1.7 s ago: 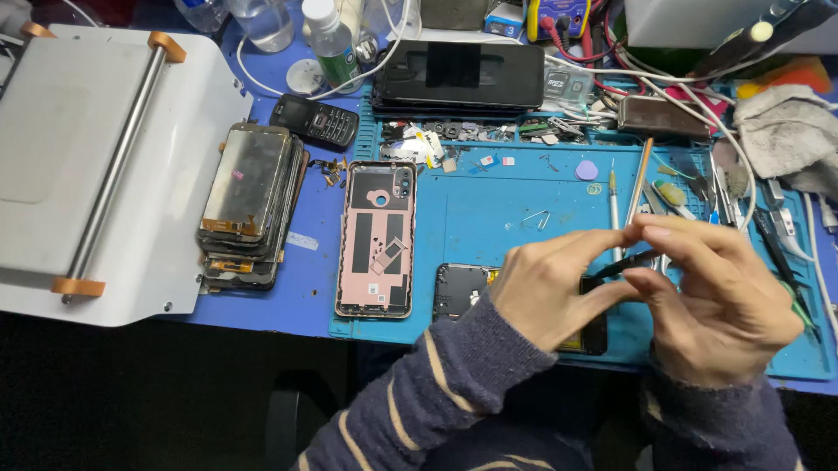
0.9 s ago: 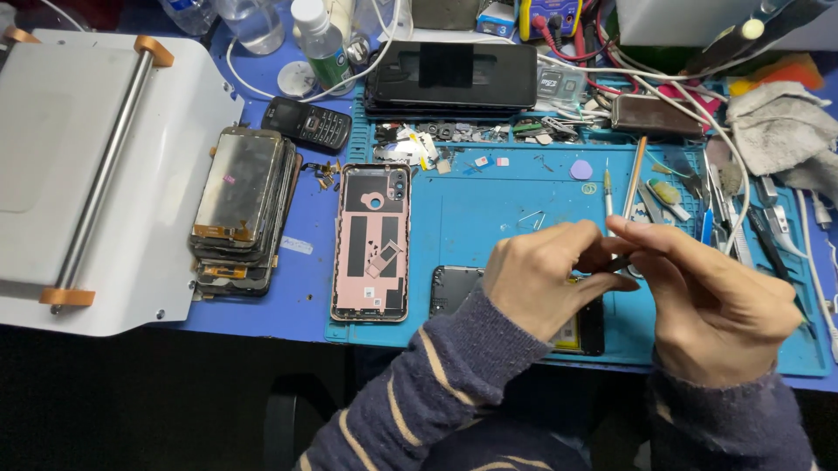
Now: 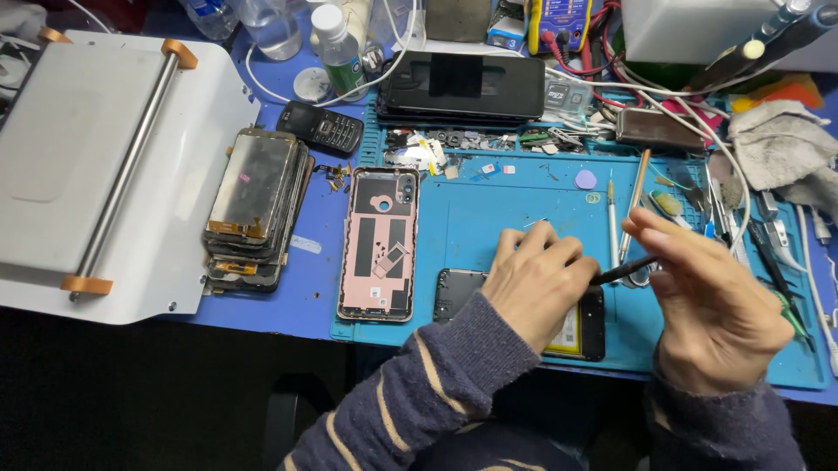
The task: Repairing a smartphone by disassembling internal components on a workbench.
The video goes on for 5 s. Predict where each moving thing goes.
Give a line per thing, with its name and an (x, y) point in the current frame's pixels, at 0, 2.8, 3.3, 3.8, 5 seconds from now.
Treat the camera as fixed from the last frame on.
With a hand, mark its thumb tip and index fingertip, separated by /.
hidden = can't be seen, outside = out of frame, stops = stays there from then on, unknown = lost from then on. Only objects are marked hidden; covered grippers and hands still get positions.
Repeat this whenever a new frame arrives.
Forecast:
dark precision screwdriver: (621, 271) hidden hidden (602, 299) (526, 300)
opened smartphone with yellow-edged battery: (520, 314) (504, 311) (527, 314) (536, 312) (534, 324)
left hand: (571, 287)/(589, 273) (483, 359)/(465, 276) (494, 357)/(464, 274) (499, 354)/(498, 306) (506, 345)/(500, 312)

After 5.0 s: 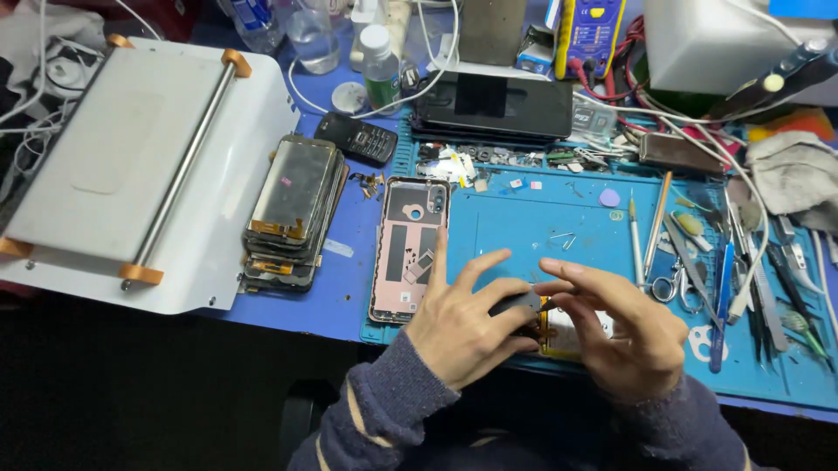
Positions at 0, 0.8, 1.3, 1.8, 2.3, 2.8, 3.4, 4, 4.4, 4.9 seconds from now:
dark precision screwdriver: (555, 302) (547, 302) (552, 301) (556, 304) (558, 306) (559, 310) (566, 308) (561, 300) (570, 297) (573, 306)
left hand: (530, 347)/(525, 314) (565, 317)/(551, 277) (563, 317)/(549, 282) (570, 322)/(550, 280) (562, 325)/(553, 280) (570, 338)/(560, 282) (508, 316)/(549, 281) (525, 327)/(543, 279) (526, 320)/(538, 272) (527, 304)/(539, 294)
right hand: (566, 296)/(575, 259) (568, 304)/(559, 268) (571, 296)/(563, 265) (572, 314)/(572, 275) (569, 313)/(570, 279) (574, 300)/(591, 277) (586, 310)/(579, 279) (583, 289)/(574, 258) (599, 286)/(589, 265) (601, 296)/(607, 284)

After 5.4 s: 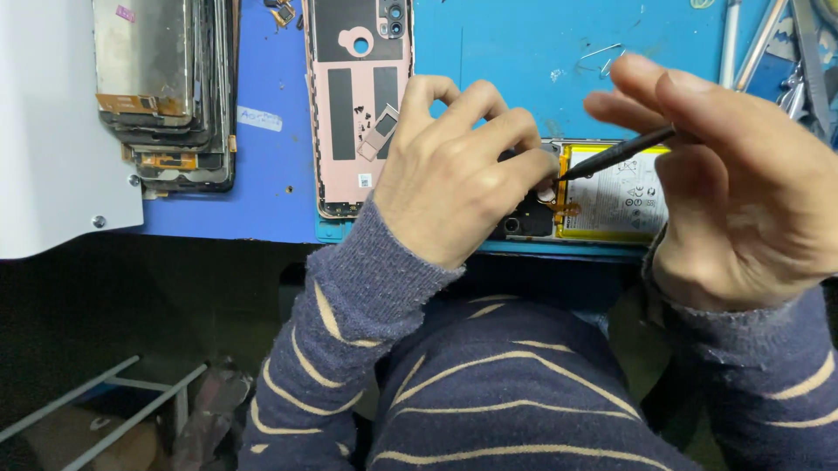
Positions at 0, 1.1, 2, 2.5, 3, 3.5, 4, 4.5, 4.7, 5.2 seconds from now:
dark precision screwdriver: (621, 153) hidden (763, 198) stops
black curved tweezers: outside outside outside outside (778, 203) (649, 217) (618, 229) (624, 240) stops
opened smartphone with yellow-edged battery: (585, 191) (606, 193) (635, 185) (635, 185) (602, 194) (584, 189) (570, 187) stops
left hand: (524, 168)/(530, 163) (509, 192)/(543, 174) (513, 176)/(537, 156) (512, 181)/(538, 159) (556, 225)/(525, 174) (529, 233)/(519, 201) (520, 232)/(515, 195) (522, 230)/(510, 200) stops
right hand: (681, 148)/(686, 113) outside outside outside outside/(783, 201) (624, 201)/(658, 199) (597, 213)/(628, 217) (592, 211)/(629, 214) (600, 218)/(625, 224) (591, 208)/(605, 221)

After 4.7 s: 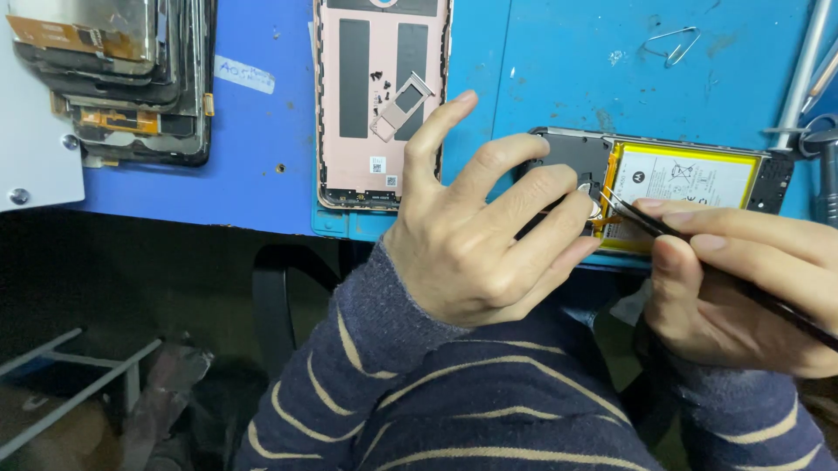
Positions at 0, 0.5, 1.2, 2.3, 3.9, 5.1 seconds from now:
dark precision screwdriver: (818, 213) (818, 213) (818, 213) (818, 213) (818, 213) (747, 146)
black curved tweezers: (733, 279) (727, 278) (734, 278) (746, 259) hidden hidden
opened smartphone with yellow-edged battery: (656, 198) (655, 198) (660, 198) (665, 198) (677, 207) (661, 220)
left hand: (577, 238)/(571, 202) (577, 237)/(569, 205) (579, 237)/(573, 205) (584, 235)/(575, 206) (536, 169)/(551, 148) (568, 174)/(611, 132)
right hand: (665, 230)/(692, 240) (657, 218)/(667, 232) (665, 226)/(710, 231) (680, 220)/(713, 232) outside (771, 171)/outside

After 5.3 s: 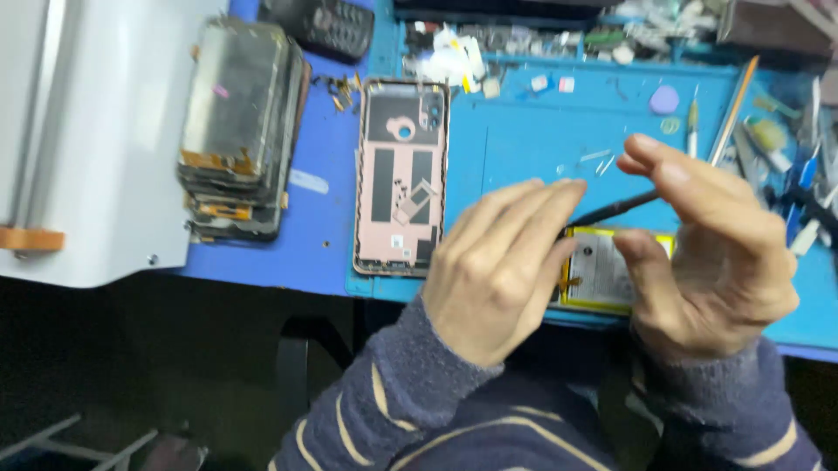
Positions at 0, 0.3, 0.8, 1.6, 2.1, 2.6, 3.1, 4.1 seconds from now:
dark precision screwdriver: (618, 208) (611, 212) (600, 219) (600, 228) (615, 220) (605, 230) (619, 212) (652, 225)
left hand: (564, 245)/(577, 184) (594, 231)/(606, 196) (590, 240)/(608, 189) (616, 249)/(600, 199) (609, 242)/(608, 195) (594, 246)/(588, 193) (549, 270)/(536, 248) (539, 265)/(534, 253)
right hand: (625, 222)/(678, 191) (614, 201)/(646, 176) (631, 205)/(645, 164) (618, 211)/(647, 174) (631, 210)/(647, 169) (632, 213)/(656, 170) (653, 199)/(665, 181) (731, 238)/(701, 216)

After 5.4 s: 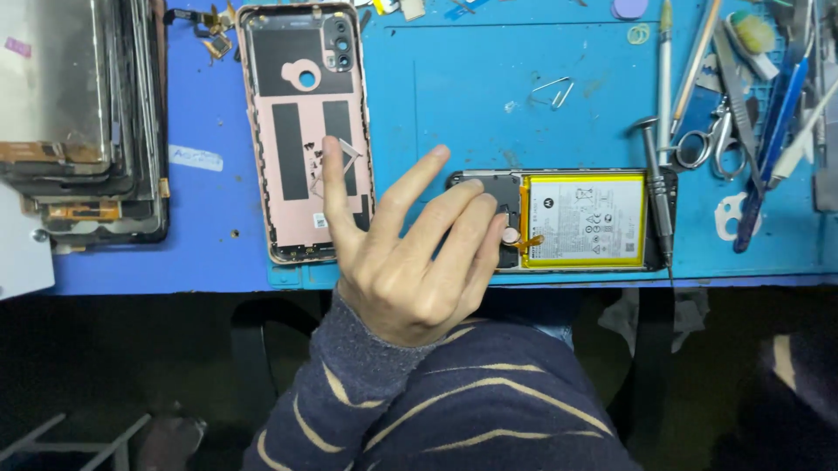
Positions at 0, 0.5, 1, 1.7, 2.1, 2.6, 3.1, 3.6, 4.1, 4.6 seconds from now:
black curved tweezers: hidden (650, 191) (629, 214) (628, 221) (629, 220) (627, 214) (629, 216) (636, 214) (628, 213) (627, 212)
opened smartphone with yellow-edged battery: (560, 220) (541, 220) (530, 217) (533, 216) stops
left hand: (494, 214)/(488, 201) (480, 215)/(477, 205) (475, 209)/(472, 202) (476, 212)/(475, 203) stops

